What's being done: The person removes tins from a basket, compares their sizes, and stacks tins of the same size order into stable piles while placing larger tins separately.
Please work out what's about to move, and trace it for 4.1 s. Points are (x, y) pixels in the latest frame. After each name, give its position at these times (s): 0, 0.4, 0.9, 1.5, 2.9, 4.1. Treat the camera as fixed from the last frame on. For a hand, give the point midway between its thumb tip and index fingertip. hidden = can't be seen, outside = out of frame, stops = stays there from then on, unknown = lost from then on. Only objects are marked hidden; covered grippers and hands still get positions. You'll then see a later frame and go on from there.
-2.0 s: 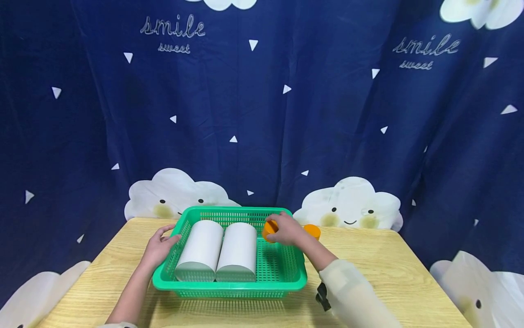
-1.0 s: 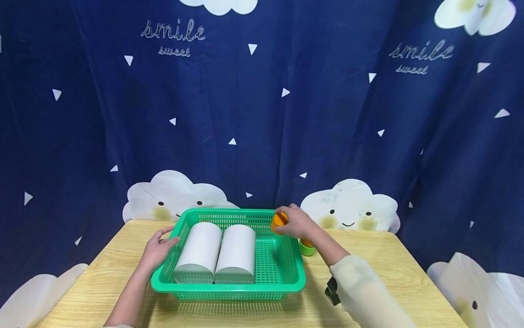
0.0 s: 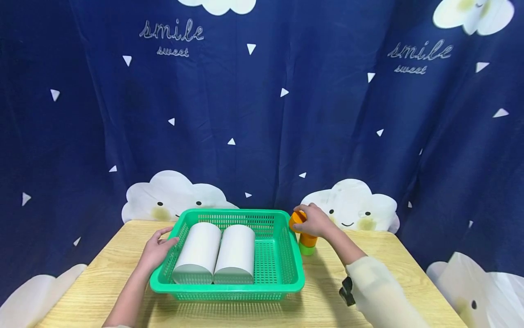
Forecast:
small orange tin: (298, 221) (306, 223) (310, 224) stops
right hand: (296, 219) (304, 221) (309, 224) (309, 225) (309, 225) (299, 215)

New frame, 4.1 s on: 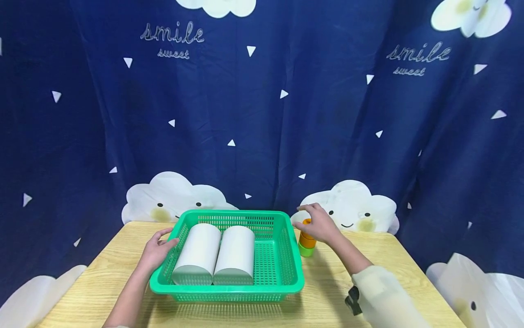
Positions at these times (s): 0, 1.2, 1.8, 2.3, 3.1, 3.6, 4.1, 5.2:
large white tin: (235, 255) (235, 255) (235, 255) (235, 255) (235, 254) (235, 255) (240, 250) (260, 232)
right hand: (298, 216) (257, 235) (251, 238) (247, 237) (246, 238) (245, 241) (249, 232) (268, 213)

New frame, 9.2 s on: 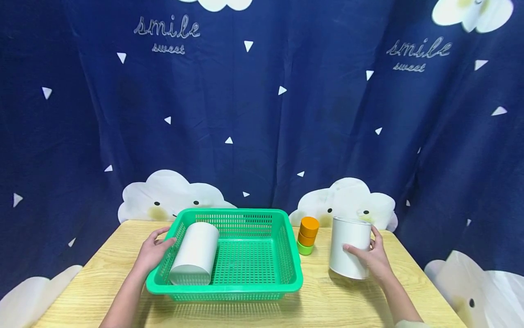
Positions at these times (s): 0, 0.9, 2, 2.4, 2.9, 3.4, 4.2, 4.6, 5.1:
large white tin: (350, 247) (344, 243) (341, 238) (340, 236) stops
right hand: (363, 235) (355, 233) (349, 233) (347, 231) (346, 231) (344, 230) (345, 230) (353, 230) (361, 224)

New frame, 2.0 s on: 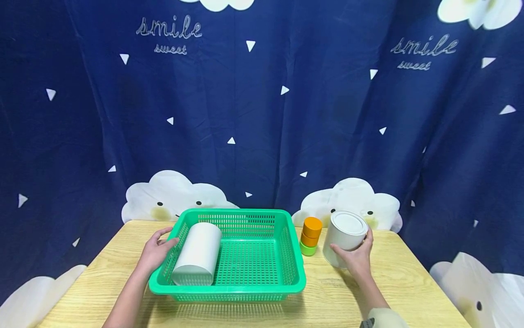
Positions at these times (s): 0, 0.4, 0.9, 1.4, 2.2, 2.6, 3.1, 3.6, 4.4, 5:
right hand: (352, 234) (351, 232) (349, 232) (348, 231) (349, 231) (357, 230) (365, 224) (353, 214) (307, 208) (275, 217)

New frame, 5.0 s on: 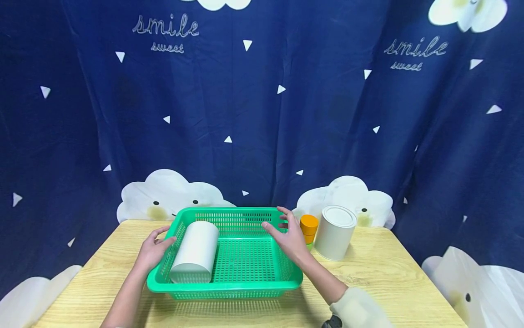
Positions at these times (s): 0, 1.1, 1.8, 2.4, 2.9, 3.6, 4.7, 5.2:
large white tin: (195, 251) (195, 251) (195, 251) (195, 251) (195, 251) (195, 251) (205, 250) (212, 248)
right hand: (273, 215) (231, 226) (213, 236) (212, 234) (210, 237) (205, 240) (212, 237) (218, 233)

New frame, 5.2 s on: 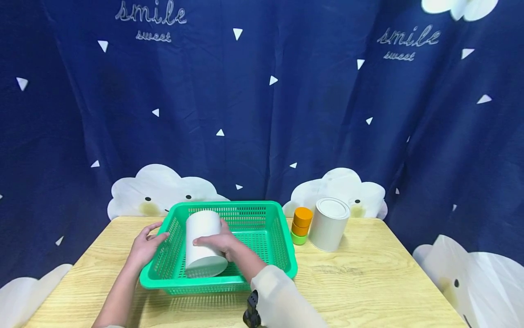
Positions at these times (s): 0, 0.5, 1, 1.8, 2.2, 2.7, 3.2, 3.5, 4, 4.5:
large white tin: (206, 243) (212, 239) (215, 236) (226, 230) (232, 227) (243, 224) (256, 218) (265, 215) (275, 213) (293, 215)
right hand: (212, 228) (218, 225) (221, 221) (233, 216) (240, 213) (252, 210) (265, 205) (274, 203) (286, 202) (303, 204)

